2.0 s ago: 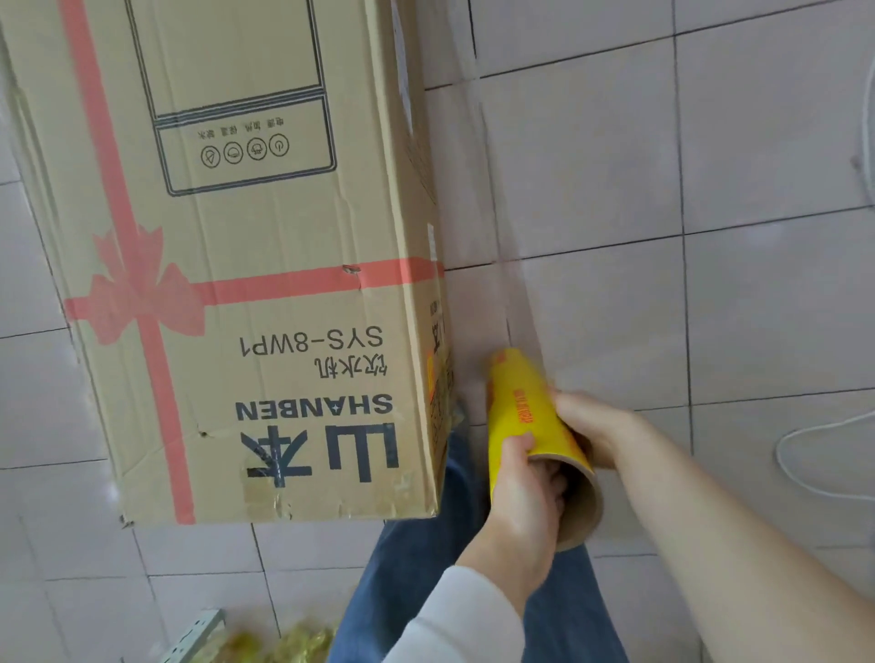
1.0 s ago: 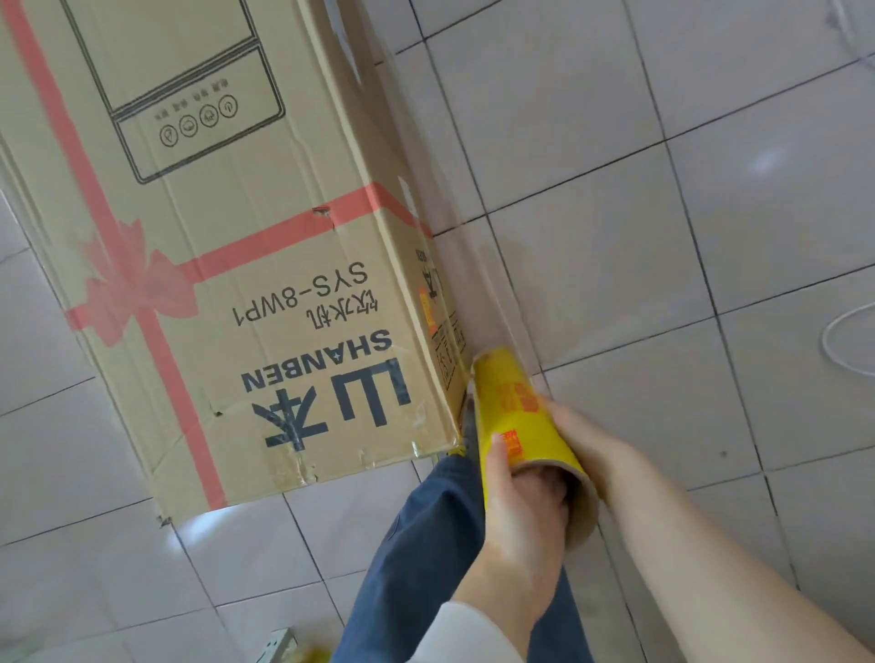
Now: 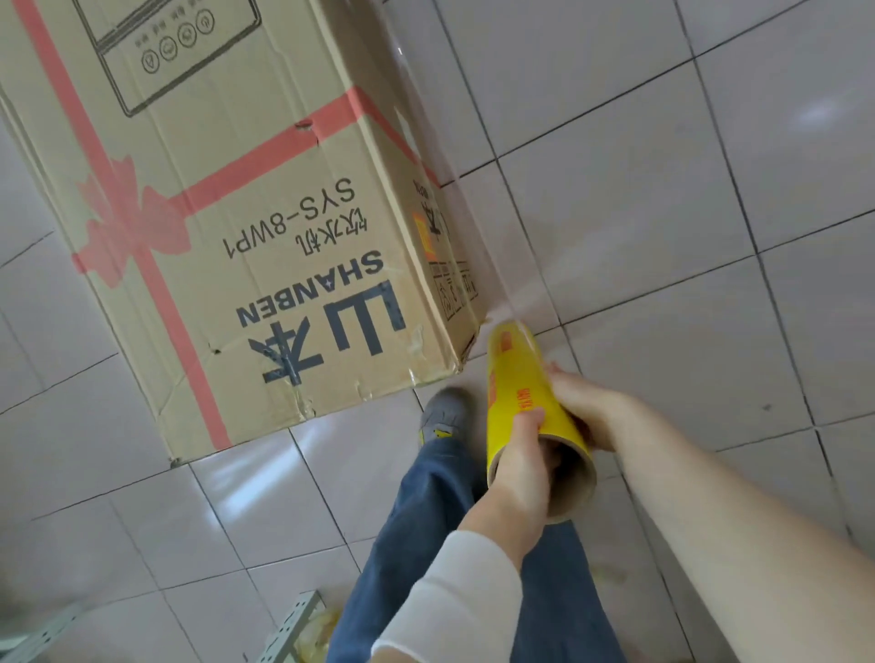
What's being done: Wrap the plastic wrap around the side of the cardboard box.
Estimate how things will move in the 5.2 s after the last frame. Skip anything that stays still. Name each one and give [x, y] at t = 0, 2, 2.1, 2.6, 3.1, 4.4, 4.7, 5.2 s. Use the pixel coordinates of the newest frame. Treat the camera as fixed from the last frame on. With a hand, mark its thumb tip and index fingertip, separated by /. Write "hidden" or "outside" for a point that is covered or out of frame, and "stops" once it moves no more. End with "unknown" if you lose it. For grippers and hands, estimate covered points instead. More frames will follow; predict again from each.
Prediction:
yellow roll of plastic wrap: [530, 410] [438, 506] [443, 512] [374, 504] [338, 514] [270, 512] [265, 522] [219, 527]
left hand: [553, 400]/[567, 416] [439, 527]/[456, 539] [423, 530]/[453, 544] [377, 510]/[391, 521] [355, 517]/[365, 527] [222, 538]/[256, 492] [245, 547]/[286, 498] [174, 563]/[207, 497]
right hand: [531, 360]/[520, 390] [467, 475]/[455, 481] [466, 476]/[455, 478] [402, 471]/[376, 495] [375, 471]/[348, 494] [319, 479]/[293, 471] [311, 480]/[284, 478] [271, 486]/[250, 485]

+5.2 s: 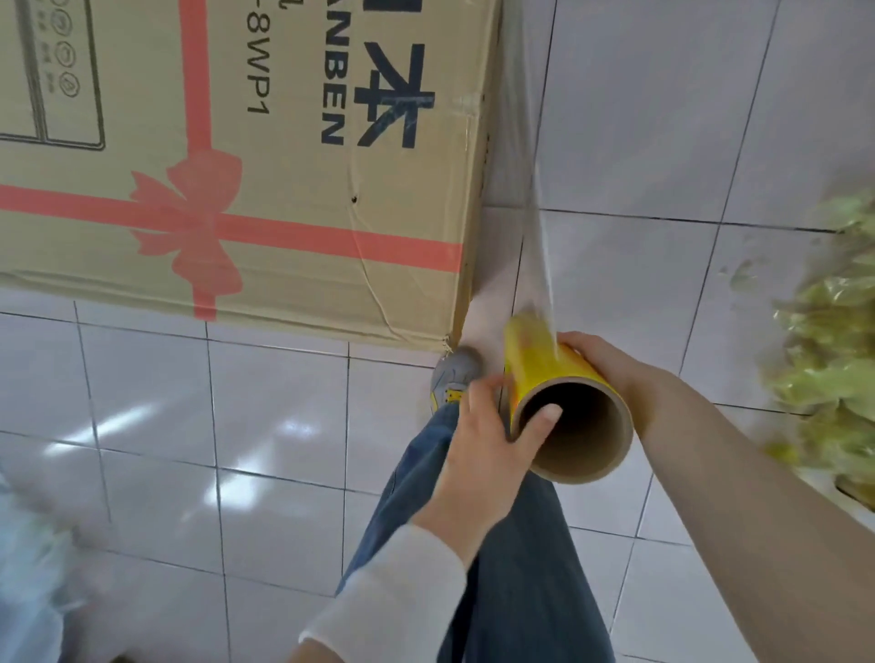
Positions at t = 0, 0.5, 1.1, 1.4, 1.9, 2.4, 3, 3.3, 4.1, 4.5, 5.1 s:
yellow roll of plastic wrap: [558, 388] [536, 428] [461, 452] [438, 477] [389, 473] [359, 503] [259, 489] [249, 457] [167, 435] [134, 440] [67, 420]
left hand: [566, 403]/[512, 366] [537, 448]/[537, 408] [468, 468]/[474, 411] [397, 516]/[415, 452] [368, 489]/[391, 436] [351, 537]/[379, 471] [227, 510]/[263, 434] [218, 481]/[263, 443] [101, 452]/[154, 412] [81, 472]/[150, 421] outside/[67, 375]
right hand: [547, 332]/[532, 366] [544, 372]/[521, 400] [480, 399]/[453, 421] [452, 422]/[431, 438] [430, 448]/[396, 457] [393, 447]/[375, 452] [295, 448]/[291, 440] [298, 447]/[288, 444] [212, 427]/[213, 421] [190, 410]/[191, 411] [129, 395]/[154, 405]

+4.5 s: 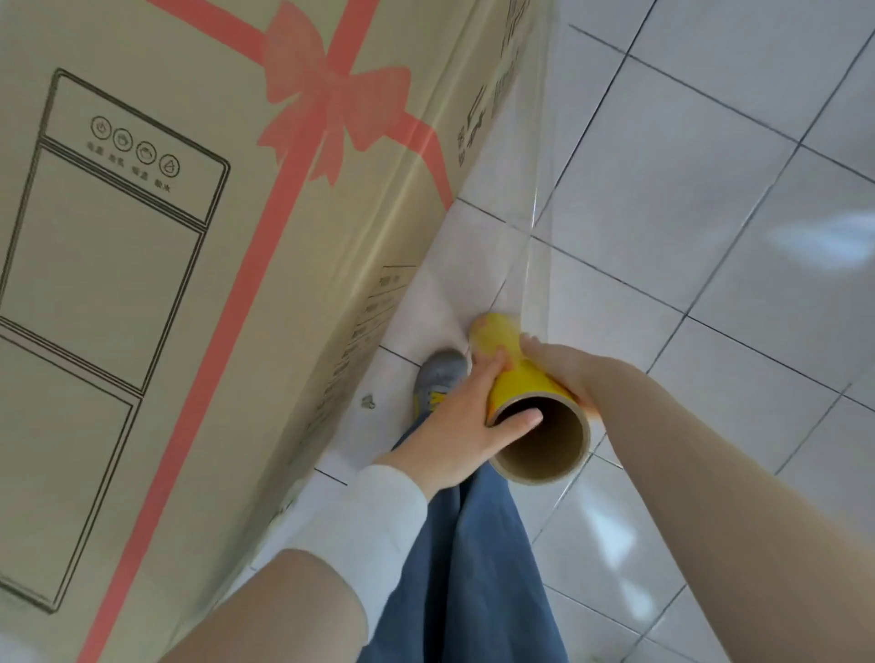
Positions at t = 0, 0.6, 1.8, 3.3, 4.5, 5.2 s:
yellow roll of plastic wrap: [525, 390] [471, 455] [415, 526] [352, 611] outside outside
left hand: [539, 404]/[512, 339] [465, 485]/[424, 413] [395, 579]/[385, 552] outside/[323, 627] outside/[293, 652] outside
right hand: [517, 333]/[518, 363] [472, 393]/[493, 411] [442, 497]/[424, 513] [366, 576]/[373, 576] [338, 632]/[362, 606] [300, 652]/[300, 654]

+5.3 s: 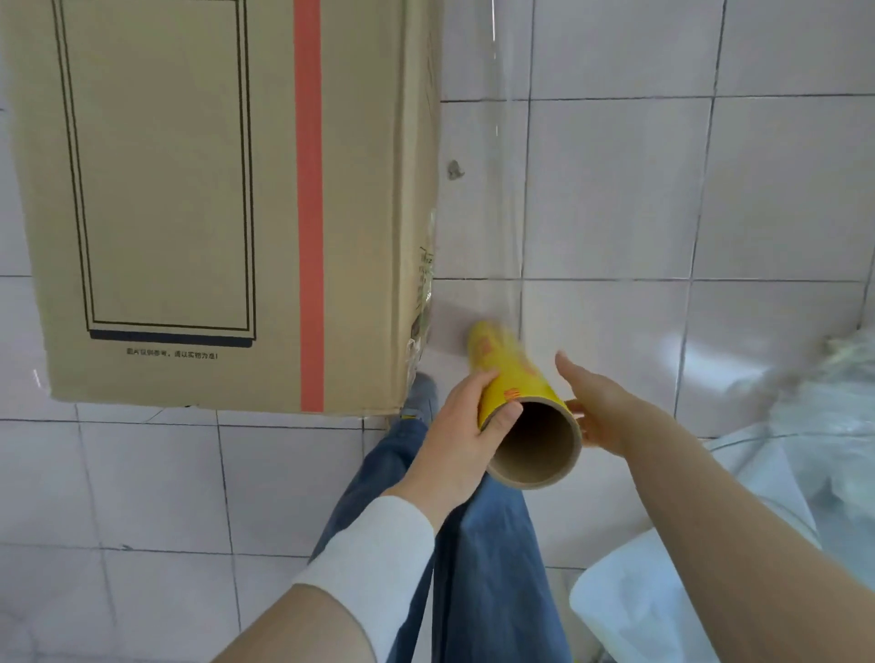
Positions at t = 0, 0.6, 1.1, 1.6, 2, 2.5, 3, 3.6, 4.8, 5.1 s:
yellow roll of plastic wrap: [517, 394] [489, 446] [473, 507] [440, 519] [410, 532] [374, 545] [330, 559] [255, 565] [119, 528] [73, 535]
left hand: [517, 400]/[500, 360] [512, 460]/[491, 406] [460, 553]/[431, 473] [419, 562]/[415, 518] [407, 566]/[411, 489] [344, 597]/[352, 507] [304, 620]/[318, 524] [240, 598]/[274, 524] [43, 573]/[123, 479] [46, 561]/[122, 494]
right hand: [546, 357]/[546, 379] [494, 399]/[496, 414] [461, 456]/[482, 452] [449, 482]/[442, 490] [423, 486]/[421, 494] [393, 513]/[403, 509] [354, 528]/[326, 536] [308, 545]/[297, 540] [168, 504]/[180, 496] [153, 514]/[146, 504]

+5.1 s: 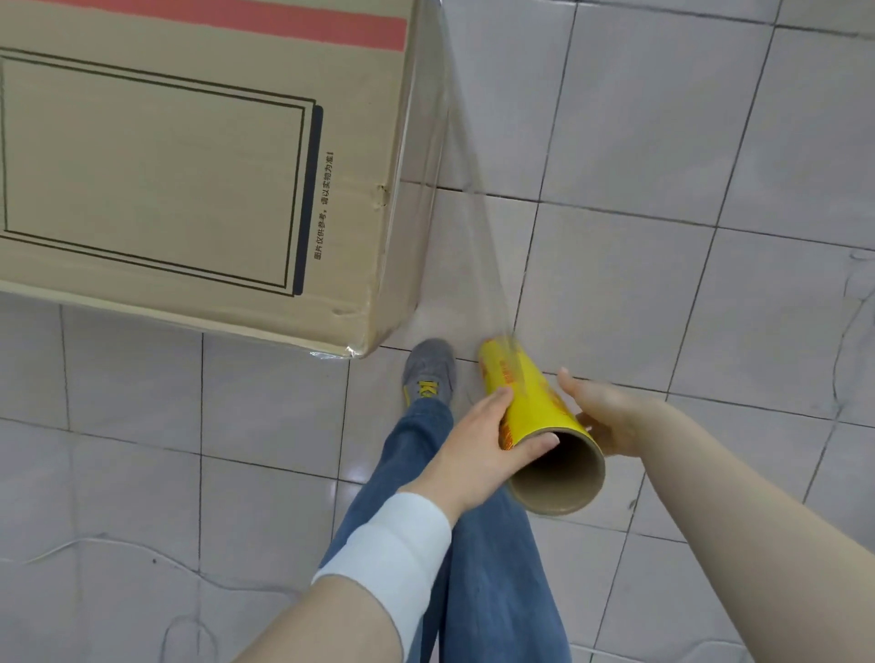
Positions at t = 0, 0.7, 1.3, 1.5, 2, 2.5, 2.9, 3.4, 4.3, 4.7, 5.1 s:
yellow roll of plastic wrap: [537, 420] [457, 486] [372, 529] [361, 524] [321, 540] [254, 532] [196, 512] [144, 509] [48, 470] [7, 453] outside
left hand: [552, 435]/[511, 381] [463, 533]/[453, 445] [364, 585]/[361, 469] [350, 561]/[363, 487] [292, 594]/[302, 512] [216, 598]/[256, 501] [160, 559]/[213, 472] [78, 574]/[136, 488] outside/[32, 435] outside outside
right hand: [551, 371]/[548, 396] [463, 436]/[452, 475] [388, 490]/[379, 500] [383, 483]/[376, 492] [345, 493]/[336, 507] [302, 519]/[274, 522] [230, 479]/[212, 488] [182, 490]/[160, 493] [99, 444]/[119, 444] [54, 461]/[61, 450] outside/[6, 413]

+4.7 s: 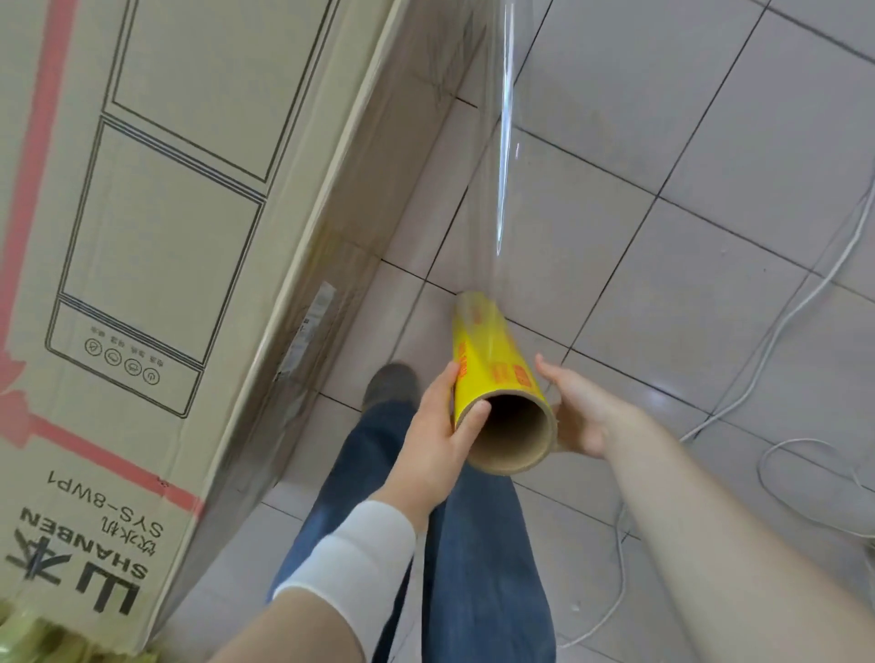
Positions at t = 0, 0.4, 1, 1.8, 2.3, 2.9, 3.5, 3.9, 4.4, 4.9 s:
yellow roll of plastic wrap: [496, 376] [449, 433] [402, 480] [354, 548] [346, 546] [313, 587] [278, 624] [261, 648] outside outside
left hand: [495, 396]/[463, 354] [461, 451]/[418, 372] [380, 529]/[378, 463] [328, 586]/[326, 535] [303, 595]/[312, 554] [270, 628]/[283, 586] [253, 659]/[270, 598] outside/[242, 621] outside outside/[181, 658]
right hand: [522, 352]/[512, 381] [451, 386]/[456, 413] [420, 455]/[403, 487] [368, 495]/[355, 520] [362, 519]/[364, 521] [335, 569]/[337, 560] [315, 599]/[311, 593] [282, 605]/[289, 590] [257, 641]/[261, 623] [225, 648]/[218, 642]

